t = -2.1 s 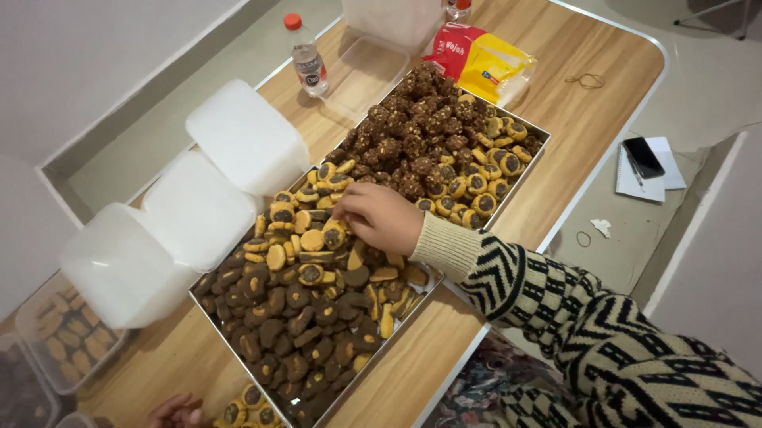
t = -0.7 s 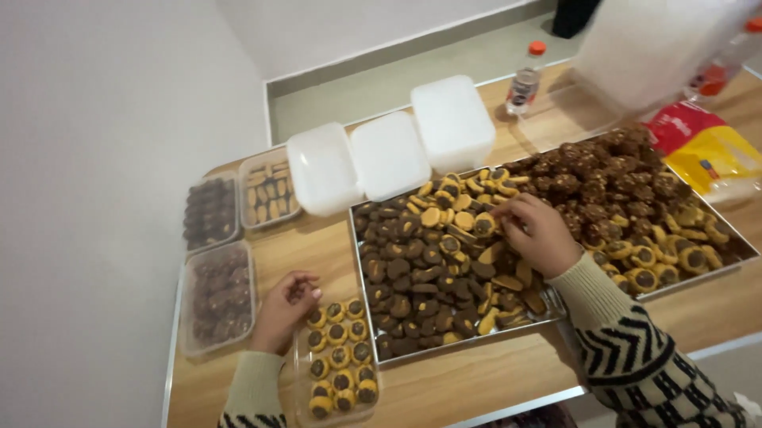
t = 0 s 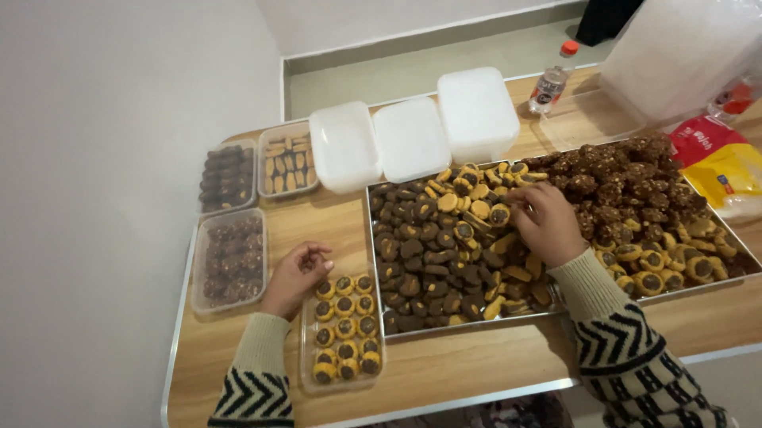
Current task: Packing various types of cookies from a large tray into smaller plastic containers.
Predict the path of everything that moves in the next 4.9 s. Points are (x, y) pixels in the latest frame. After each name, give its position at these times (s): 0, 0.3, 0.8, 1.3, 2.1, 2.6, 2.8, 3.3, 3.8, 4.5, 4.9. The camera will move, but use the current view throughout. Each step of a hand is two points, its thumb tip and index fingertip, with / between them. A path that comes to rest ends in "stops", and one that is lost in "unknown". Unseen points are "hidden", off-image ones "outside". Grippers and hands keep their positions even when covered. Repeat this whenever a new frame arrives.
round yellow cookie with chocolate center: hidden hidden (455, 172) (422, 183) (363, 271) stops
left hand: (335, 267)/(331, 250) (334, 265)/(330, 247) (335, 259)/(330, 242) (333, 251)/(333, 240) (332, 252)/(330, 238) (331, 251)/(329, 236) (333, 252)/(329, 237) (332, 252)/(330, 238) (330, 251)/(327, 239) stops
right hand: (514, 209)/(506, 199) (488, 193)/(480, 181) (461, 185)/(458, 178) (430, 188)/(421, 185) (367, 266)/(364, 262) (371, 282)/(364, 266) (369, 281)/(366, 269) (367, 279)/(363, 264) (365, 281)/(364, 278) (500, 202)/(490, 198) (501, 218)/(495, 193)

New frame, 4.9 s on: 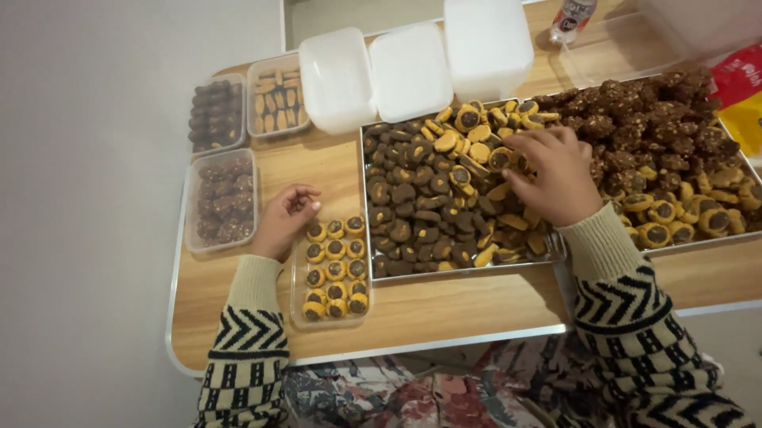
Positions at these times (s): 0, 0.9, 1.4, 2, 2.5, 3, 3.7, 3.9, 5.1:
right hand: (507, 172)/(503, 143) (503, 171)/(503, 145) (502, 173)/(502, 144) (504, 172)/(501, 143) (504, 169)/(503, 140) (505, 172)/(496, 135) (515, 160)/(513, 143) (527, 157)/(516, 134) (538, 137)/(517, 132)

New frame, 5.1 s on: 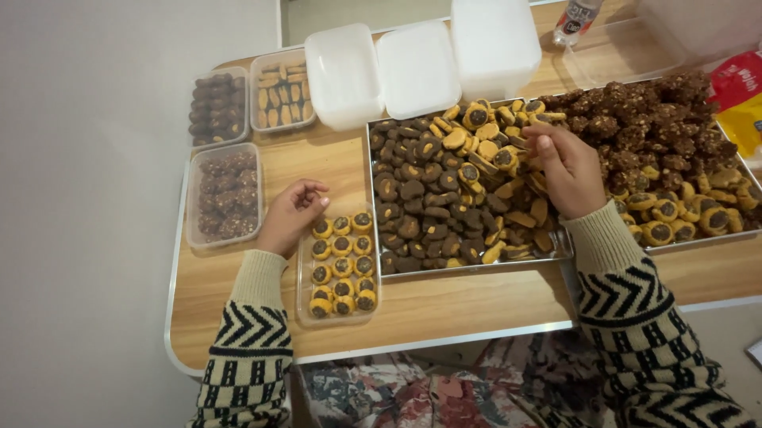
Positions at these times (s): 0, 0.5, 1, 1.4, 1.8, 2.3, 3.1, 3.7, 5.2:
round yellow cookie with chocolate center: (505, 158) (505, 158) (505, 158) (505, 158) (505, 158) (505, 158) (505, 158) (517, 170) (512, 169)
right hand: (546, 134)/(523, 129) (536, 138)/(519, 132) (534, 136)/(527, 156) (535, 135)/(537, 150) (522, 152)/(527, 148) (521, 154)/(530, 156) (528, 147)/(532, 144) (519, 152)/(520, 149) (523, 160)/(527, 156)

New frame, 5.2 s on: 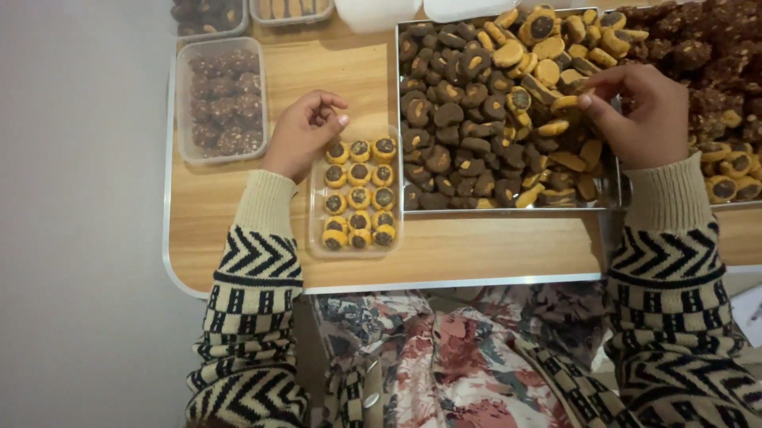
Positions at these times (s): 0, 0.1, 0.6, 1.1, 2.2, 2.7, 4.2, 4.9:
right hand: (582, 92)/(588, 89) (603, 80)/(603, 80) (643, 62)/(632, 64) (634, 70)/(624, 68) (629, 69)/(618, 70) (630, 72)/(617, 71) (627, 75)/(613, 73) (531, 119)/(519, 87)

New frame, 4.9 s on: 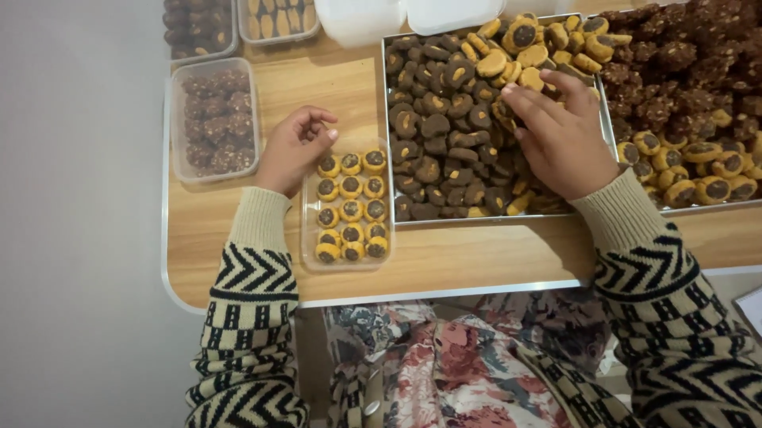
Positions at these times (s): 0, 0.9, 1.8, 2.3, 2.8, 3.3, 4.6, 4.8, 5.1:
round yellow cookie with chocolate center: (505, 108) (509, 120) (510, 124) (525, 117) (381, 188) (377, 187) stops
right hand: (521, 125)/(507, 94) (513, 137)/(502, 108) (511, 140)/(503, 107) (518, 130)/(519, 90) (386, 206)/(370, 174) (381, 203)/(377, 185) (389, 183)/(381, 183) (391, 184)/(376, 180) (431, 148)/(413, 145)

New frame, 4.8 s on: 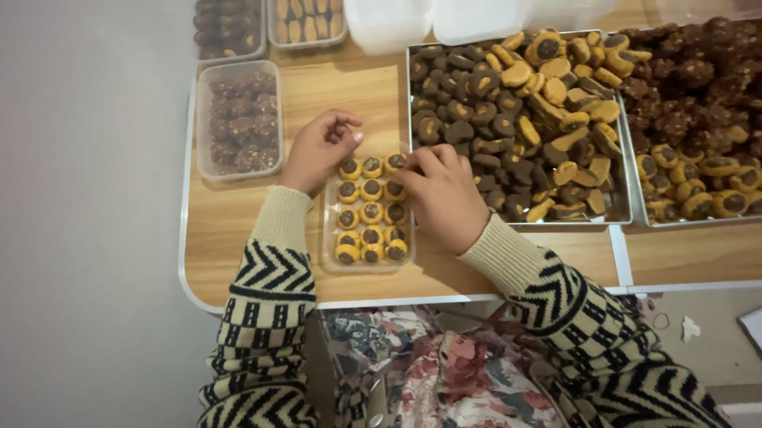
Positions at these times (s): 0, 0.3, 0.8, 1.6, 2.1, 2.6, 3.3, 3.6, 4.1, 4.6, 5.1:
right hand: (411, 188)/(396, 183) (454, 154)/(436, 150) (608, 86)/(587, 74) (591, 98)/(585, 92) (576, 95)/(578, 87) (559, 105)/(554, 82) (548, 111)/(554, 81) (564, 101)/(561, 76) (568, 98)/(564, 72) (582, 94)/(587, 78) (565, 134)/(579, 107)

